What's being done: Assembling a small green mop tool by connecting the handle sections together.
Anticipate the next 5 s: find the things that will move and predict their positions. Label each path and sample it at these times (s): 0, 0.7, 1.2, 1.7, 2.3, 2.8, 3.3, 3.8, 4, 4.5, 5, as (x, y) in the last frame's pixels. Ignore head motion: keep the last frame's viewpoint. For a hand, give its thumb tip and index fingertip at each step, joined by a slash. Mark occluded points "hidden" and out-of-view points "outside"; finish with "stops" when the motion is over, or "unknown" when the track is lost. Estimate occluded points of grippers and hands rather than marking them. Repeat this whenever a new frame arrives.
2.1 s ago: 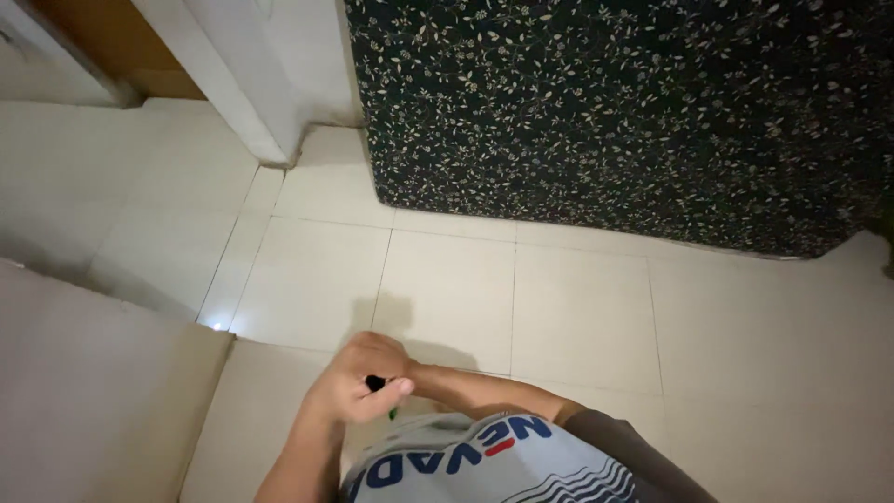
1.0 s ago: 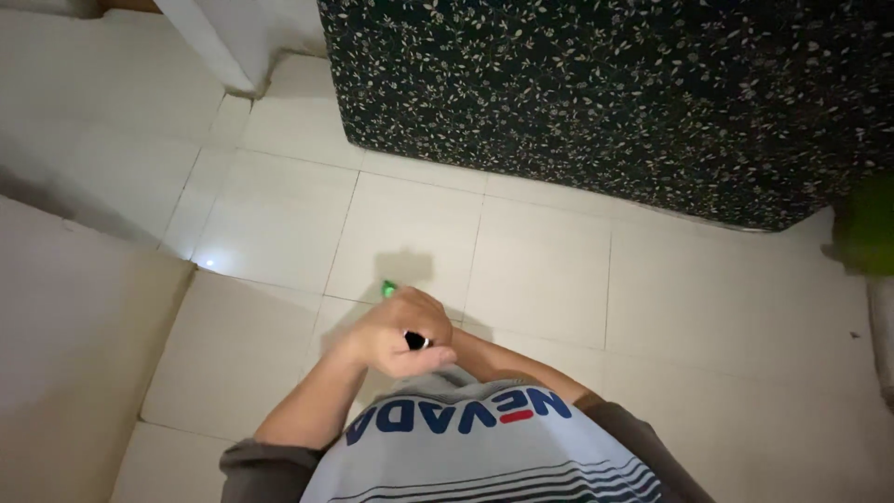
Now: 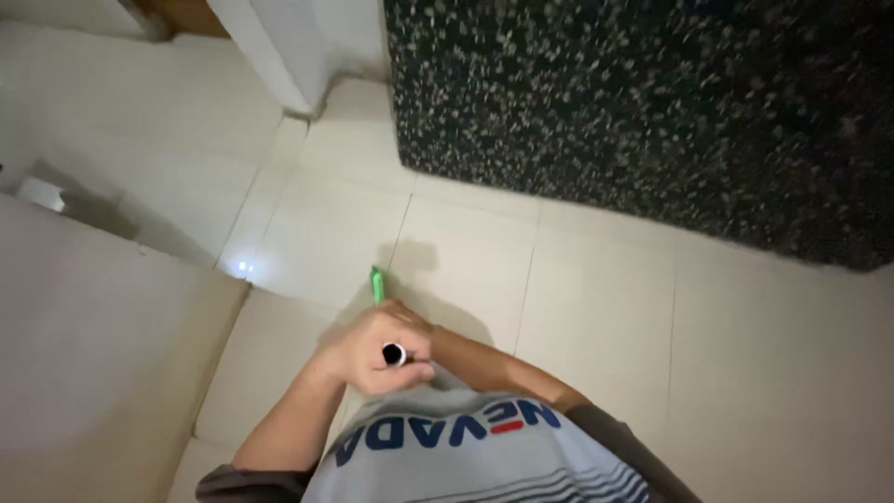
green broom with pale handle: (381, 307) (419, 298) (400, 241) (541, 258) (561, 215) (539, 216) (528, 219) (447, 269) (531, 302) (505, 195) (652, 302)
left hand: (426, 380)/(403, 375) (329, 341)/(320, 348) (408, 263)/(393, 282) (520, 280)/(491, 291) (586, 224)/(571, 240) (611, 293)/(582, 292) (524, 265)/(511, 273) (430, 275)/(414, 287) (461, 280)/(458, 293) (525, 186)/(510, 200) (603, 228)/(592, 251)
right hand: (427, 335)/(422, 323) (399, 338)/(382, 325) (374, 278)/(378, 278) (494, 303)/(488, 296) (526, 238)/(519, 239) (499, 254)/(515, 258) (491, 248)/(497, 254) (411, 301)/(412, 294) (480, 308)/(479, 303) (491, 193)/(484, 196) (584, 283)/(580, 280)

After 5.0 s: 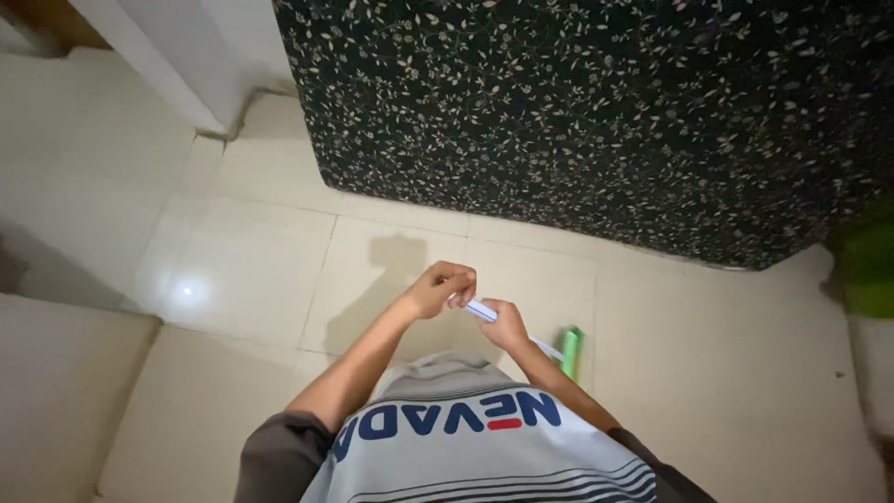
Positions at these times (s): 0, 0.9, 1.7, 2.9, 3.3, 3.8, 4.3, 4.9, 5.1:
green broom with pale handle: (532, 340) (535, 332) (292, 365) (227, 484) (347, 501) outside outside outside outside
left hand: (470, 275)/(463, 298) (465, 327)/(467, 353) (151, 437)/(133, 447) outside outside outside outside outside outside
right hand: (481, 317)/(477, 314) (478, 343)/(479, 339) (288, 388)/(295, 383) (270, 479)/(274, 464) (322, 485)/(324, 484) outside outside outside outside

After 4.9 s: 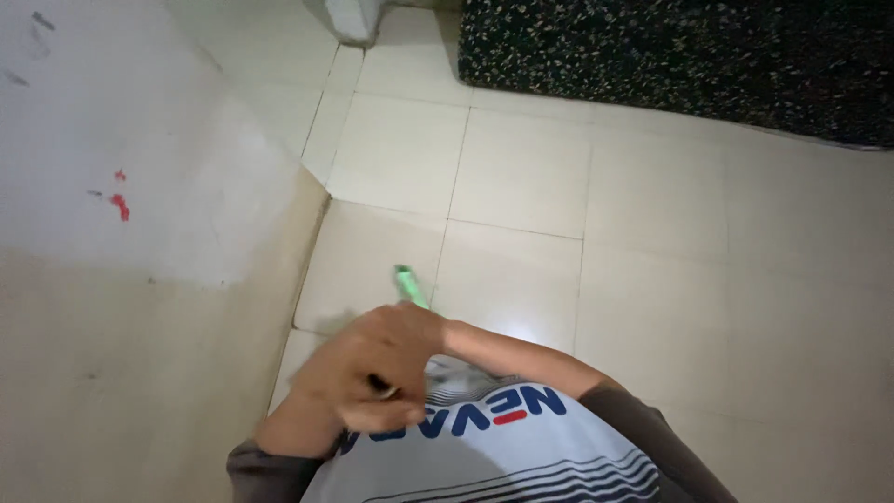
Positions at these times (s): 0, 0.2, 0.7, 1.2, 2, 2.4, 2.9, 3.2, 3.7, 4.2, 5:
green broom with pale handle: (411, 307) (393, 319) (605, 340) (522, 400) (586, 395) (539, 419) (603, 451) outside outside outside outside
left hand: (409, 408)/(399, 405) (447, 393)/(418, 388) (573, 348)/(564, 364) outside outside (569, 486)/(540, 481) outside outside outside outside outside
right hand: (398, 350)/(396, 334) (388, 363)/(378, 349) (543, 346)/(540, 342) (492, 419)/(485, 411) (517, 412)/(503, 399) (487, 427)/(471, 414) (531, 437)/(537, 434) outside (521, 492)/(519, 474) outside (708, 498)/(708, 494)

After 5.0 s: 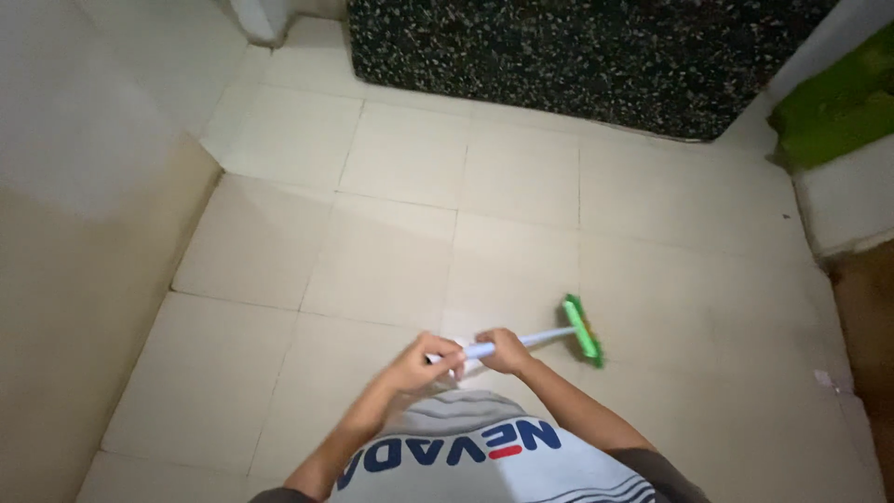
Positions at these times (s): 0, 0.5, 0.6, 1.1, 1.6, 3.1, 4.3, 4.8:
green broom with pale handle: (525, 341) (402, 374) (445, 361) (406, 370) (352, 402) (568, 403) (507, 465) outside
left hand: (462, 357)/(456, 374) (464, 442)/(446, 445) (453, 415)/(456, 421) (358, 422)/(352, 439) (328, 472)/(315, 476) (515, 438)/(511, 450) outside outside
right hand: (476, 353)/(478, 352) (409, 395)/(408, 394) (419, 380)/(418, 382) (372, 393)/(373, 384) (332, 419)/(333, 412) (506, 403)/(506, 399) (441, 462)/(440, 452) (384, 497)/(377, 479)

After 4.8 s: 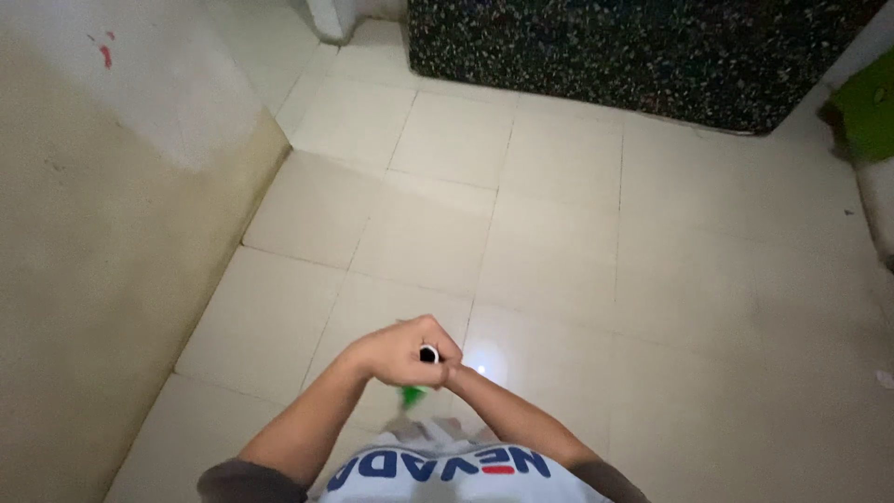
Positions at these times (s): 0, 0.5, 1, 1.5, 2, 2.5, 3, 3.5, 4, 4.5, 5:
green broom with pale handle: (416, 370) (496, 347) (412, 382) (627, 385) (549, 451) (664, 409) (443, 433) (498, 380) (360, 356) (522, 330) (615, 318)
left hand: (442, 377)/(436, 383) (426, 339)/(420, 359) (456, 421)/(439, 424) (573, 390)/(569, 404) outside (615, 412)/(608, 436) outside (429, 389)/(424, 402) (337, 452)/(329, 450) (484, 324)/(470, 333) (638, 317)/(613, 335)
right hand: (416, 369)/(411, 355) (453, 339)/(453, 334) (393, 383)/(391, 381) (561, 377)/(561, 377) (504, 456)/(495, 453) (588, 403)/(590, 402) (434, 464)/(413, 434) (449, 390)/(450, 390) (348, 383)/(348, 381) (472, 338)/(475, 337) (550, 350)/(542, 340)

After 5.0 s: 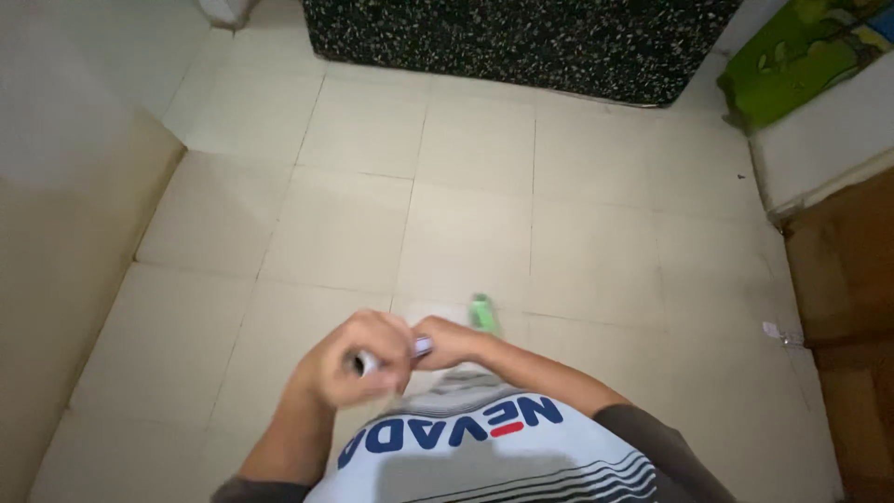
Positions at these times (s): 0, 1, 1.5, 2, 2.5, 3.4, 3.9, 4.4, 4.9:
green broom with pale handle: (447, 340) (441, 315) (297, 296) (326, 279) (213, 283) (319, 226) (448, 230) (363, 185) (347, 202)
left hand: (408, 360)/(396, 378) (366, 327)/(364, 346) (262, 301)/(249, 309) (226, 261)/(224, 290) (241, 278)/(225, 302) (321, 195)/(315, 218) (423, 205)/(421, 222) (338, 189)/(329, 203) (302, 179)/(296, 188)
right hand: (409, 370)/(406, 359) (398, 339)/(397, 334) (281, 324)/(287, 318) (296, 302)/(299, 302) (229, 314)/(232, 315) (315, 259)/(314, 245) (418, 243)/(417, 248) (342, 241)/(346, 239) (328, 235)/(331, 233)

